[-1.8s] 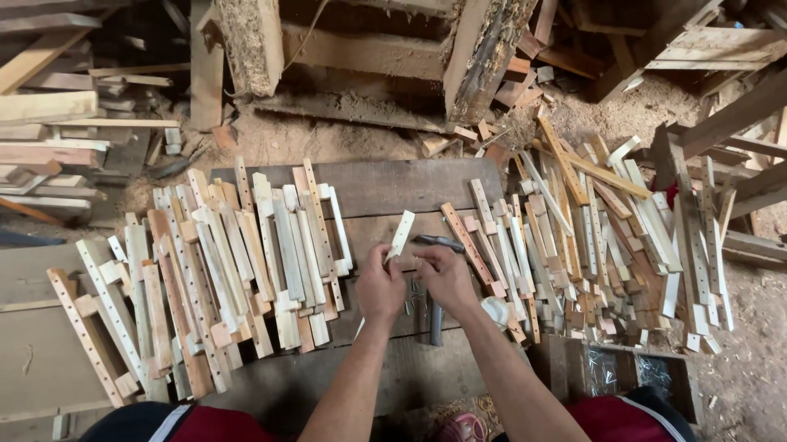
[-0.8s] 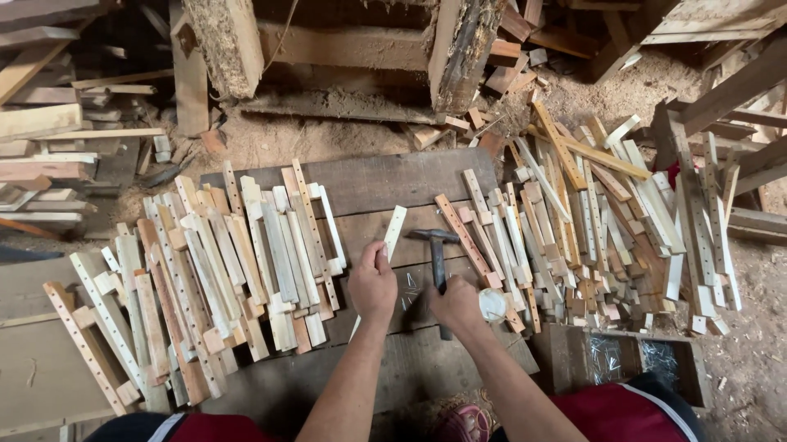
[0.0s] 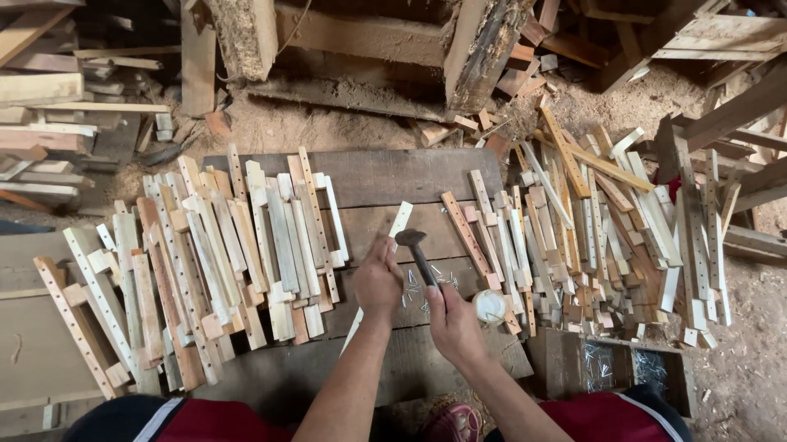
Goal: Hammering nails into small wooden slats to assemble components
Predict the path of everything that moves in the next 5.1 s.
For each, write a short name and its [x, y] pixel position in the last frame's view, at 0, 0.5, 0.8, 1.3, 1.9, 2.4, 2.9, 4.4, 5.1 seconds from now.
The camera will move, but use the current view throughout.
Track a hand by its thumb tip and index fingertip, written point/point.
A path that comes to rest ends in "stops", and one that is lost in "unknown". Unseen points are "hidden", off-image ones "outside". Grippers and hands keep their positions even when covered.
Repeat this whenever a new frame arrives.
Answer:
pale wooden slat assembly with drilled holes: [393, 236] [395, 233] [392, 237] [390, 246] [390, 247] [393, 242] [393, 241] [370, 285] [381, 251]
dark metal hammer: [425, 271] [425, 274] [433, 275] [412, 268] [410, 267] [451, 271] stops
left hand: [388, 248]/[395, 245] [388, 248]/[395, 241] [385, 246]/[390, 241] [384, 249]/[382, 239] [385, 252]/[379, 239] [390, 249]/[385, 241] [393, 249]/[391, 239] [421, 285]/[432, 271] [387, 260]/[377, 255]
right hand: [432, 292]/[428, 300] [430, 294]/[432, 311] [437, 295]/[430, 300] [415, 284]/[419, 298] [412, 282]/[420, 298] [443, 284]/[454, 273] [431, 301]/[433, 298] [492, 258]/[494, 252] [432, 271]/[428, 272]

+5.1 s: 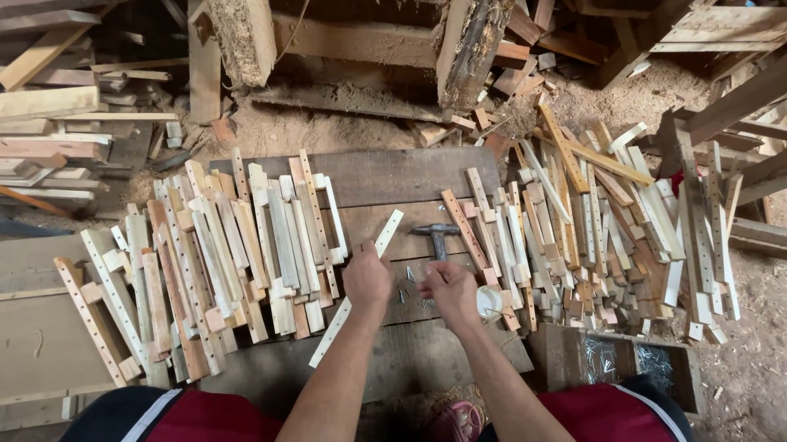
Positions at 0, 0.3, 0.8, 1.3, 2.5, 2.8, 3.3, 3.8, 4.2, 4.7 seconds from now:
dark metal hammer: [440, 255] [440, 255] [440, 255] [438, 251] [388, 276] [392, 272] [384, 268] [384, 268] [426, 264] [425, 249]
small steel nail: [424, 285] [406, 271] [389, 251] [380, 250] hidden hidden hidden hidden hidden hidden
left hand: [385, 257]/[375, 252] [384, 256]/[377, 252] [391, 252]/[394, 249] [379, 247]/[384, 245] [379, 256]/[382, 245] [375, 253]/[379, 243] [377, 258]/[376, 241] [377, 258]/[374, 237] [388, 254]/[388, 241] [384, 254]/[387, 238]
right hand: [428, 266]/[424, 268] [410, 256]/[407, 254] [394, 255]/[389, 246] [422, 274]/[452, 262] [412, 292]/[410, 300] [411, 292]/[412, 304] [405, 281]/[410, 296] [402, 284]/[414, 295] [440, 283]/[451, 269] [426, 297]/[427, 299]

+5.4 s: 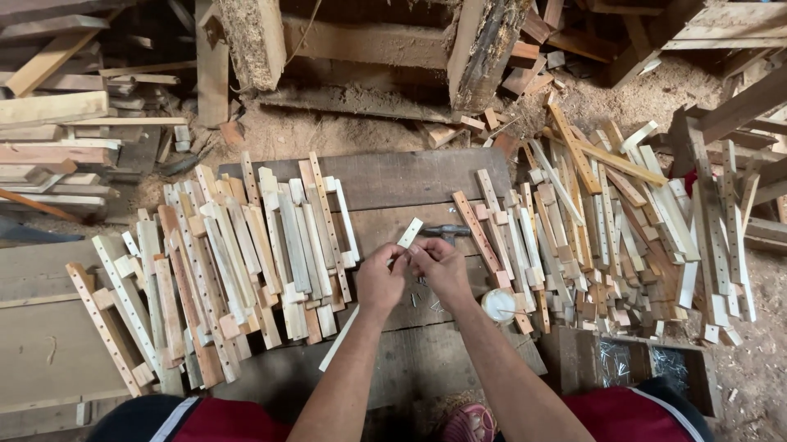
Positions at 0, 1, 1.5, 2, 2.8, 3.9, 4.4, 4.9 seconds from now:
pale wooden slat assembly with drilled holes: [403, 244] [401, 250] [402, 245] [401, 247] [400, 249] [400, 253] [384, 259] [398, 245]
dark metal hammer: [449, 241] [457, 255] [441, 258] [429, 261] [422, 265] [420, 266] [445, 275] [446, 272]
left hand: [409, 258]/[411, 254] [396, 249]/[401, 247] [401, 249]/[404, 244] [401, 249]/[403, 239] [401, 253]/[401, 242] [391, 255]/[390, 244] [375, 244]/[365, 232] [394, 250]/[370, 215]
right hand: [415, 246]/[415, 244] [446, 270]/[464, 270] [445, 280]/[435, 291] [436, 281]/[425, 292] [427, 282]/[420, 295] [420, 281]/[428, 297] [438, 286]/[447, 278] [430, 297]/[435, 272]

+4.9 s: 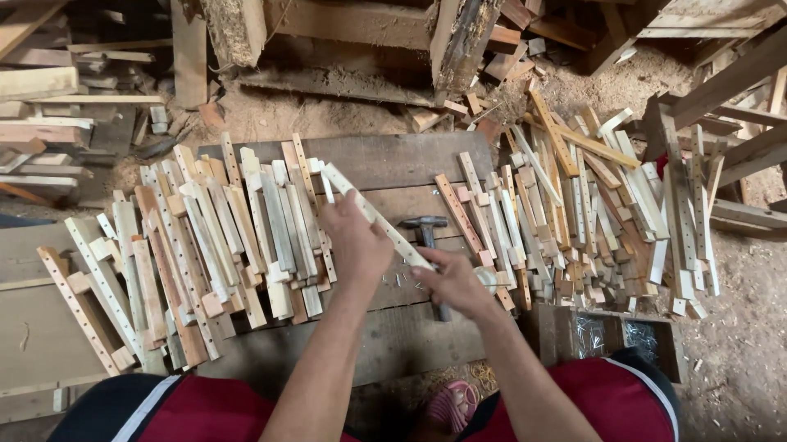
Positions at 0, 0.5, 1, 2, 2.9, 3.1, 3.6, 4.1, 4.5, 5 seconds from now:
pale wooden slat assembly with drilled holes: [381, 223] [346, 260] [375, 239] [380, 226] [381, 225] [381, 225] [378, 230] [379, 228] [379, 229] [366, 245]
dark metal hammer: [429, 246] [429, 246] [429, 246] [429, 247] [414, 236] [404, 239] [427, 234] [404, 238] [398, 240] [429, 246]
small steel nail: hidden hidden [429, 278] [376, 228] hidden hidden hidden hidden hidden hidden
left hand: [377, 227]/[353, 193] [389, 245]/[384, 238] [381, 243]/[368, 234] [375, 227]/[379, 223] [379, 230]/[382, 227] [378, 227]/[379, 226] [371, 231]/[371, 219] [373, 229]/[373, 223] [372, 232]/[371, 221] [375, 251]/[360, 238]
right hand: [414, 273]/[419, 250] [421, 287]/[427, 286] [420, 279]/[419, 278] [416, 256]/[431, 249] [425, 257]/[412, 265] [414, 258]/[401, 269] [429, 257]/[412, 266] [403, 258]/[400, 275] [400, 257]/[407, 277] [427, 263]/[429, 261]

